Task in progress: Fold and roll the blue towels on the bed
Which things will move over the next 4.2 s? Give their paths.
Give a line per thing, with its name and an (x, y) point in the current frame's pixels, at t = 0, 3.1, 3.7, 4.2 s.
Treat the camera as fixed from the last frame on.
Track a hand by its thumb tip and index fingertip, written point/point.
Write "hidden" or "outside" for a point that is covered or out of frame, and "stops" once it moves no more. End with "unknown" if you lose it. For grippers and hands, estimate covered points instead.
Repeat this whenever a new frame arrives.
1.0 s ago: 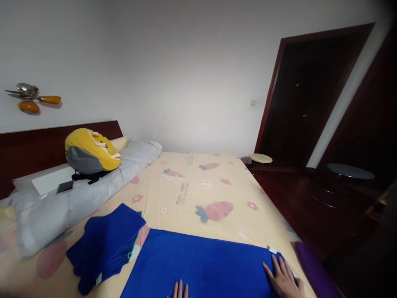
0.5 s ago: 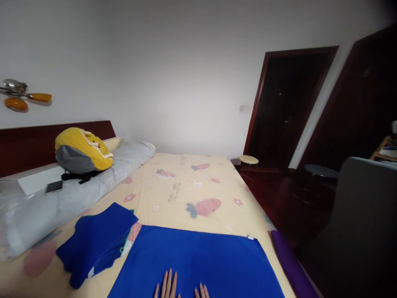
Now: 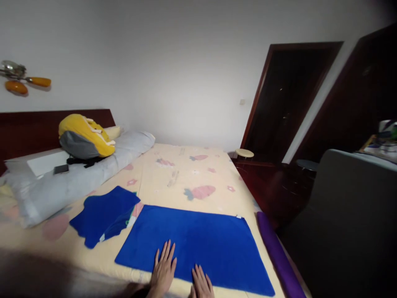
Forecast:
blue towel with white tag: (192, 243) (197, 240) (189, 215) (189, 212)
left hand: (173, 258)/(175, 243) (180, 201)/(181, 198) (159, 187)/(161, 183) (156, 184)/(153, 184)

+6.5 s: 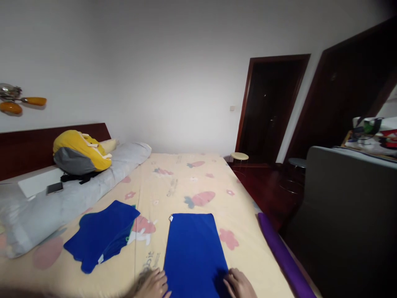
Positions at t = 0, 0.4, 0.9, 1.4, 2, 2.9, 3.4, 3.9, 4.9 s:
blue towel with white tag: (195, 252) (195, 243) stops
left hand: (168, 290)/(170, 288) (188, 274)/(189, 257) (168, 284)/(172, 267) (187, 267)/(189, 251) (176, 265)/(178, 252) (173, 260)/(173, 247) unknown
right hand: (220, 277)/(217, 275) (191, 278)/(190, 260) (218, 286)/(219, 267) (191, 268)/(190, 253) (206, 258)/(206, 245) (186, 250)/(186, 235) (201, 230)/(203, 221) (194, 234)/(193, 221) unknown

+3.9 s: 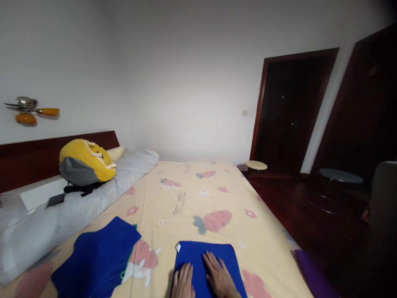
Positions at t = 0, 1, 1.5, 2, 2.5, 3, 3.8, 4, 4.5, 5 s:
blue towel with white tag: (203, 273) (203, 273) (203, 273) (203, 273) (203, 273) (203, 273) (203, 273) outside outside outside

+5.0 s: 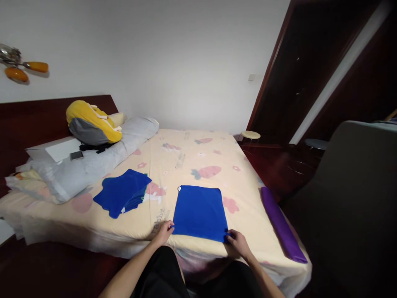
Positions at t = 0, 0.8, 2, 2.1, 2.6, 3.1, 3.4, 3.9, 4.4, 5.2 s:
left hand: (172, 228)/(175, 227) (173, 231)/(182, 225) (173, 236)/(183, 228) (172, 234)/(182, 230) (170, 230)/(175, 225) (181, 246)/(196, 234) (183, 247)/(193, 232) (175, 237)/(185, 228) (172, 231)/(179, 227) (180, 244)/(193, 229)
right hand: (227, 235)/(226, 237) (229, 241)/(220, 230) (227, 247)/(220, 234) (228, 246)/(221, 234) (229, 236)/(226, 234) (214, 245)/(206, 234) (199, 248)/(194, 233) (227, 245)/(219, 231) (229, 233)/(227, 230) (207, 244)/(201, 229)

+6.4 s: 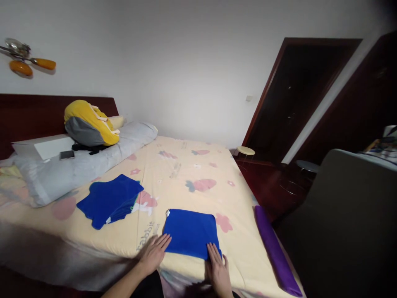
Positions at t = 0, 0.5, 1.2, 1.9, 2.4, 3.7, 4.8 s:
blue towel with white tag: (190, 233) (190, 235) (190, 236) (190, 236) (190, 238) (188, 239) (188, 242)
left hand: (161, 251)/(173, 238) (158, 248)/(166, 240) (170, 263)/(187, 248) (166, 256)/(177, 238) (160, 249)/(167, 245) (166, 267)/(182, 242) (159, 240)/(164, 234)
right hand: (210, 261)/(206, 245) (218, 256)/(214, 250) (196, 264)/(189, 247) (205, 255)/(205, 238) (217, 256)/(214, 248) (189, 262)/(184, 242) (215, 245)/(215, 237)

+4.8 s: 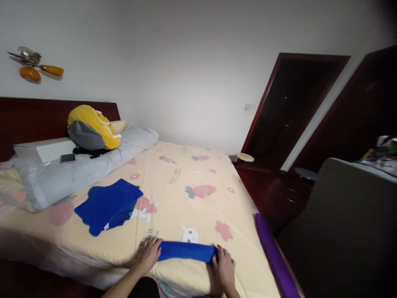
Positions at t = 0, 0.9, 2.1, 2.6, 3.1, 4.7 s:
blue towel with white tag: (187, 251) (186, 246) (196, 244) (207, 246) (256, 199) (261, 247)
left hand: (157, 249)/(163, 242) (174, 254)/(179, 237) unknown
right hand: (215, 255)/(215, 246) (194, 254)/(194, 237) (205, 242)/(199, 232) (220, 235)/(216, 229) (266, 202)/(262, 194) unknown

